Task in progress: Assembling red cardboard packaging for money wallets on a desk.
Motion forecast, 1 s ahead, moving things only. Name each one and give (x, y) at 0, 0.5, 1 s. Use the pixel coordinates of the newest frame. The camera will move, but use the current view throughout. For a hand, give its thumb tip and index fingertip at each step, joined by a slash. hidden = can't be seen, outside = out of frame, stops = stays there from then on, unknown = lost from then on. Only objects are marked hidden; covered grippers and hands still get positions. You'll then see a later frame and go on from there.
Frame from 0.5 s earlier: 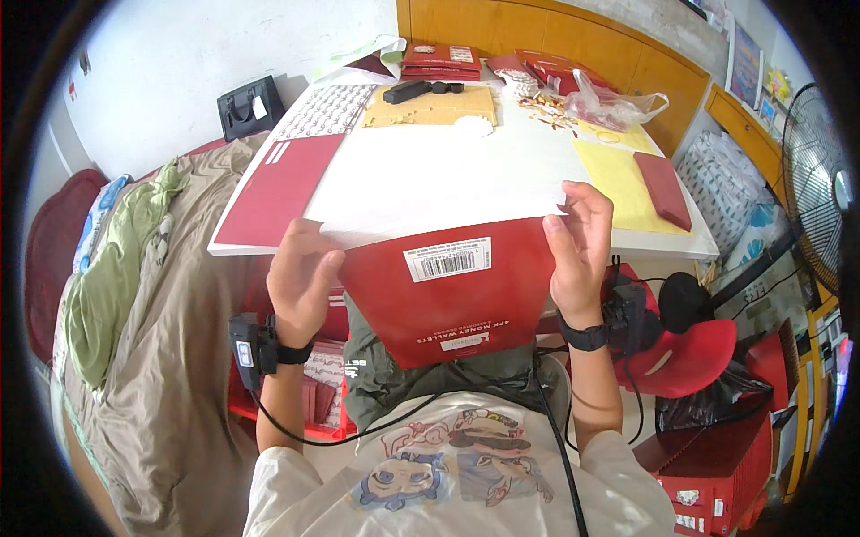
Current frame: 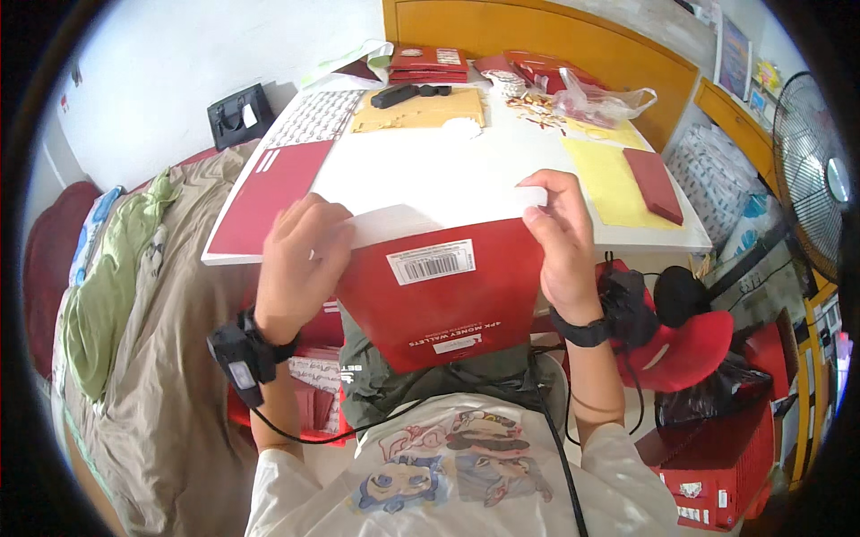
red cardboard money wallet package: (441, 289) (450, 285) (465, 291)
left hand: (345, 235)/(345, 220) (457, 205)/(451, 202) (475, 230)/(469, 219)
right hand: (529, 211)/(525, 181) (524, 198)/(511, 191) (519, 194)/(508, 198)

